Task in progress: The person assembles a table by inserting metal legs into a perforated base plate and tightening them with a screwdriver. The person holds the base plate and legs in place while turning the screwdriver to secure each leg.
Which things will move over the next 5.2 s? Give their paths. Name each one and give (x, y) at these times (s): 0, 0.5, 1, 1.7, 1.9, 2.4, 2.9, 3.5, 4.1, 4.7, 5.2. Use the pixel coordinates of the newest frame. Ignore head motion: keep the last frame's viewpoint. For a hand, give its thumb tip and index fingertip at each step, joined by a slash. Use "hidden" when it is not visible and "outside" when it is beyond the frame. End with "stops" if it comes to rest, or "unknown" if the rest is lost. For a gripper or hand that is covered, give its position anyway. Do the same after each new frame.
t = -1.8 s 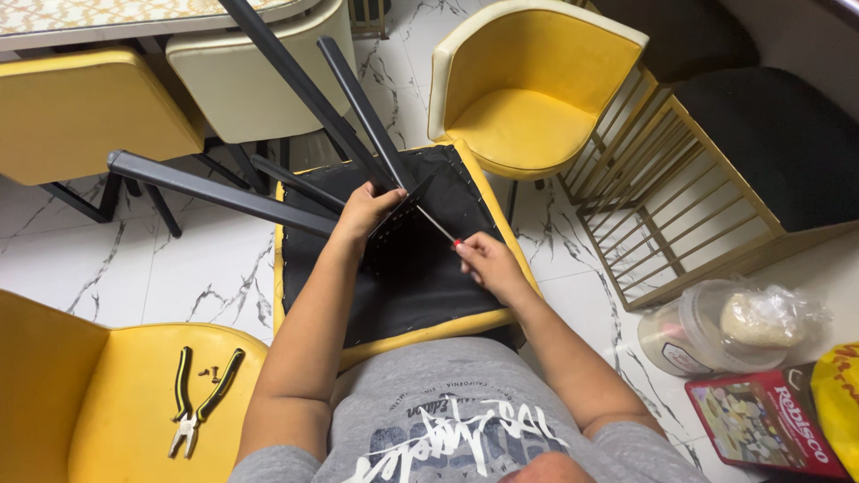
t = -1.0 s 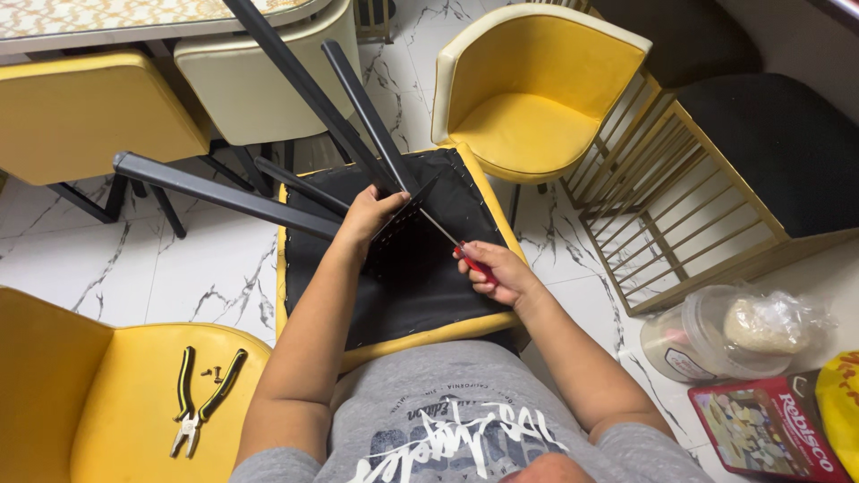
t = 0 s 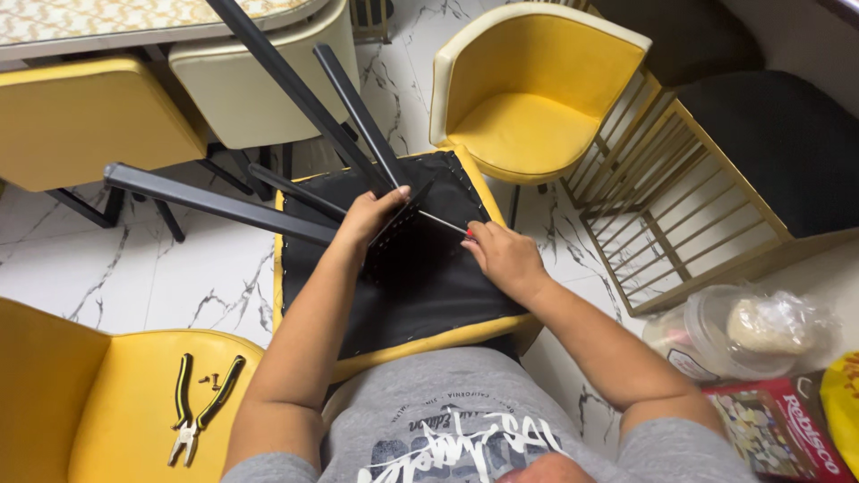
red-handled screwdriver: (463, 232) (450, 241) (447, 240) (450, 255) (445, 262) (437, 263) (439, 262) (442, 263) (435, 257) (450, 255) (446, 245)
left hand: (405, 192)/(404, 200) (405, 194)/(404, 198) (405, 195)/(404, 198) (378, 218)/(392, 214) (391, 232)/(394, 218) (390, 233)/(392, 216) (389, 231)/(394, 216) (390, 230)/(395, 215) (386, 249)/(391, 215) (393, 236)/(396, 214) (391, 234)/(394, 210)
right hand: (465, 247)/(474, 230) (450, 252)/(454, 259) (441, 253)/(448, 248) (459, 278)/(453, 252) (448, 279)/(441, 261) (443, 277)/(433, 260) (450, 269)/(434, 264) (455, 262)/(437, 266) (440, 271)/(435, 253) (458, 256)/(448, 254) (452, 253)/(456, 242)

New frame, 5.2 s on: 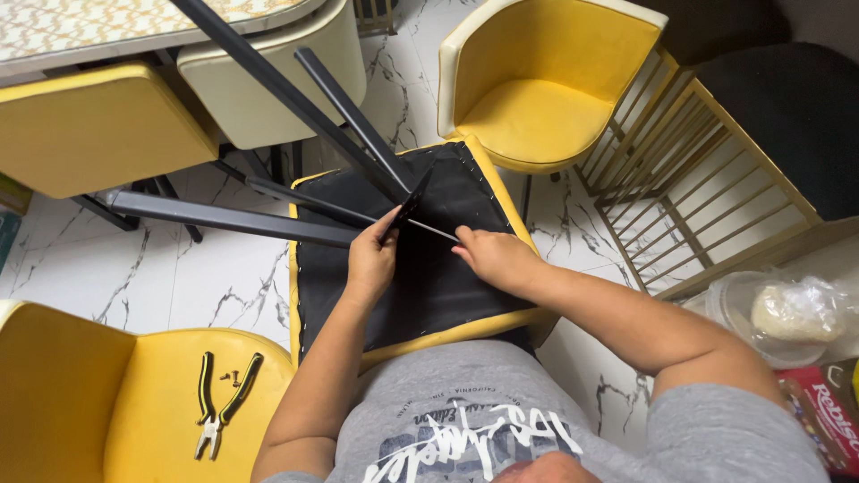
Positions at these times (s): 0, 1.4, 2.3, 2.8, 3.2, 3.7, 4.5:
right hand: (459, 247)/(462, 236) (461, 262)/(463, 241) (472, 265)/(464, 248) (466, 269)/(460, 252) (467, 266)/(465, 243) (468, 272)/(472, 245) (464, 264)/(475, 250)

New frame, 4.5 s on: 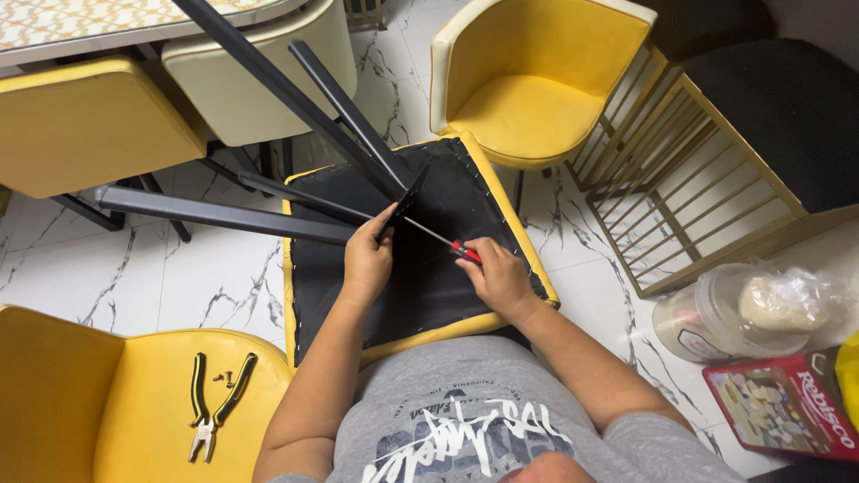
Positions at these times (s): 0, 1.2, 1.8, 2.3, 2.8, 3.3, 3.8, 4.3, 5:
left hand: (390, 232)/(395, 204) (389, 235)/(395, 208) (391, 235)/(398, 208) (396, 237)/(393, 207) (390, 216)/(393, 219) (394, 213)/(394, 217) (389, 204)/(390, 211) (390, 213)/(392, 206) (390, 234)/(388, 212)
right hand: (458, 261)/(469, 247) (450, 256)/(464, 246) (454, 255)/(464, 241) (449, 256)/(453, 242) (449, 264)/(451, 244) (447, 260)/(446, 240) (448, 264)/(436, 253) (452, 265)/(449, 242) (456, 243)/(440, 252)

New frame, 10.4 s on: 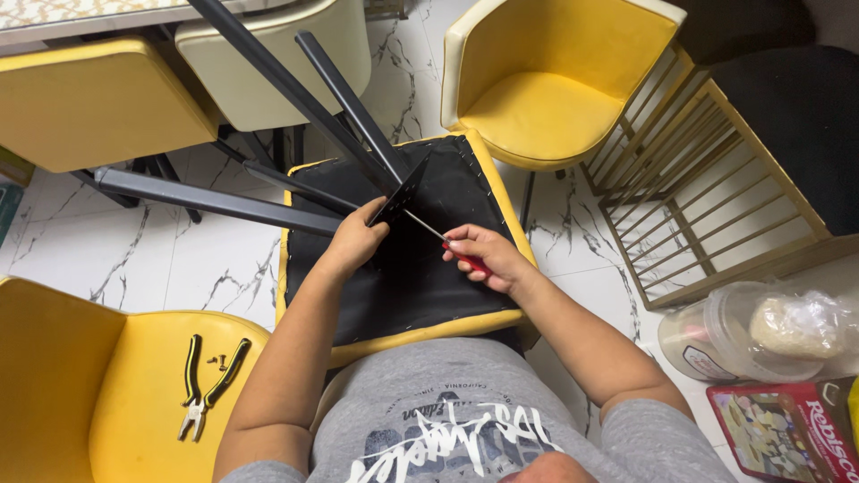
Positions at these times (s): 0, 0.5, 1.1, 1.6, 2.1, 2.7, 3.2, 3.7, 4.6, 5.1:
left hand: (384, 227)/(386, 198) (383, 226)/(385, 198) (382, 228)/(385, 201) (383, 227)/(384, 198) (383, 228)/(384, 198) (384, 226)/(382, 195) (381, 228)/(384, 196) (383, 229)/(385, 197) (381, 207)/(386, 202) (376, 206)/(379, 208)
right hand: (452, 250)/(445, 240) (450, 250)/(452, 225) (451, 244)/(453, 244) (453, 245)/(459, 234) (447, 249)/(458, 239) (448, 247)/(457, 234) (442, 238)/(439, 256) (435, 248)/(435, 257) (446, 242)/(445, 234) (446, 241)/(444, 235)

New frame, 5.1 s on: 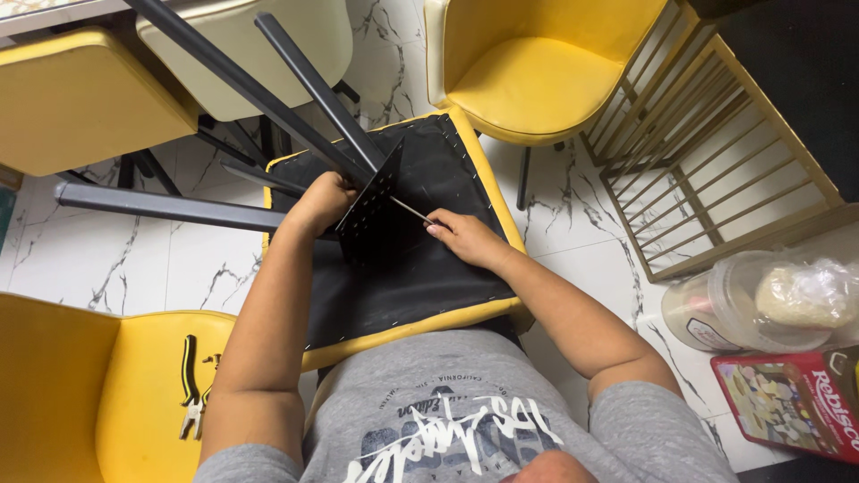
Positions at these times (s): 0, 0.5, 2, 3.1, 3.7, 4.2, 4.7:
right hand: (429, 229)/(428, 223) (430, 231)/(429, 225) (432, 235)/(430, 217) (438, 246)/(445, 230) (435, 229)/(446, 228) (433, 233)/(440, 227) (447, 226)/(447, 209)

